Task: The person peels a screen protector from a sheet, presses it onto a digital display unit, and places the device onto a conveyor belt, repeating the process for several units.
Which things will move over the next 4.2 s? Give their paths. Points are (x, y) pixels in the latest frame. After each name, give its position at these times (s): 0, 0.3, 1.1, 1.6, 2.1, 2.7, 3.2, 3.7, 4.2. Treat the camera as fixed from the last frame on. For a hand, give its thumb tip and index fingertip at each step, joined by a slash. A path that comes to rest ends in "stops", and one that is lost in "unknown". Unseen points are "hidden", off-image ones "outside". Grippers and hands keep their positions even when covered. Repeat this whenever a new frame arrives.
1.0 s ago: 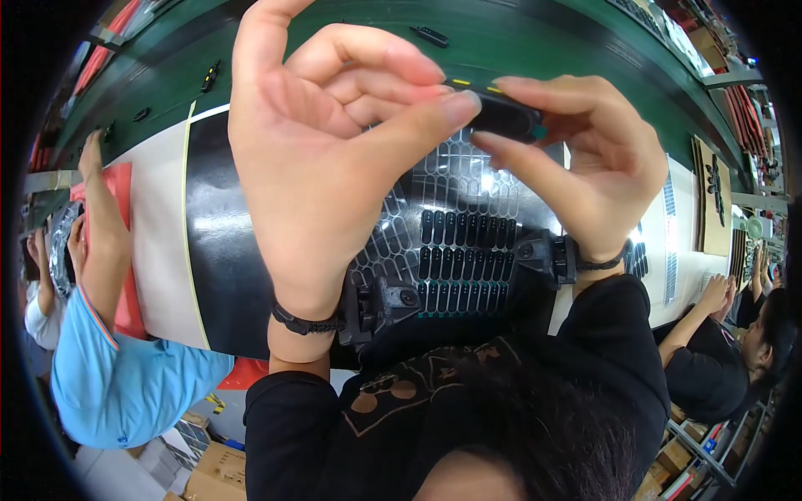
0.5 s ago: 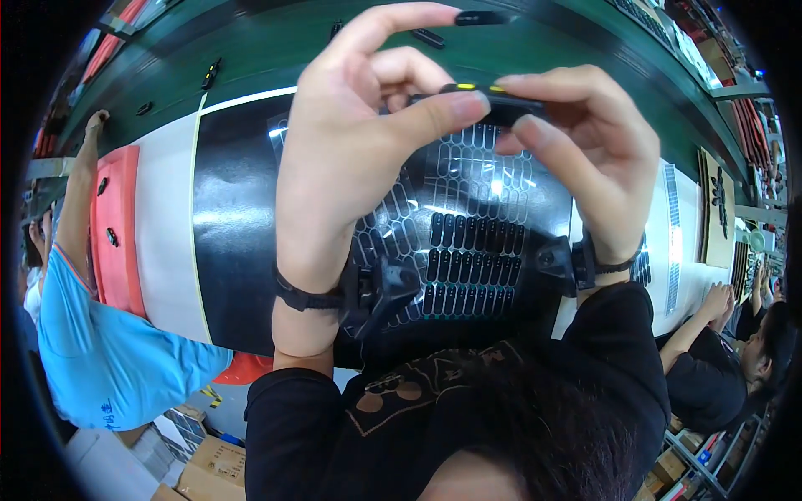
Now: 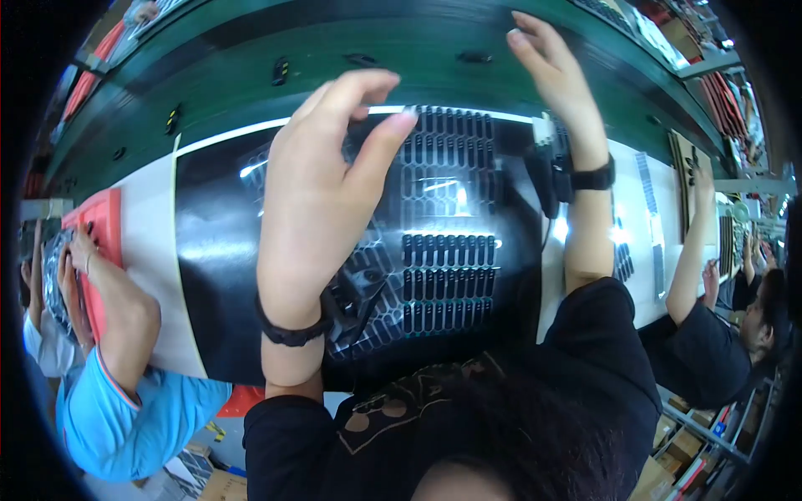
black digital display unit: (475, 56) (475, 56) (424, 116) (453, 52) (430, 50) stops
black digital display unit: (653, 120) (653, 120) (653, 120) (653, 120) (588, 58) (539, 25) (447, 141) (460, 136) (464, 149)
black oval screen protector with green tab: hidden hidden (372, 54) (364, 61) (361, 89) (391, 171) (457, 189) (446, 150) (461, 163)
left hand: (392, 113)/(388, 74) (418, 142)/(408, 118) (400, 112)/(359, 50) (381, 115)/(348, 71) (352, 123)/(337, 97) (381, 166)/(360, 161) (405, 175)/(391, 186) (386, 140)/(380, 155) (400, 154)/(396, 170)
right hand: (512, 43)/(514, 21) (522, 74)/(531, 54) (431, 127)/(429, 94) (474, 50)/(467, 45) (614, 88)/(631, 103) (560, 24)/(543, 19) (478, 160)/(465, 105) (469, 192)/(477, 106) (469, 217)/(480, 123)

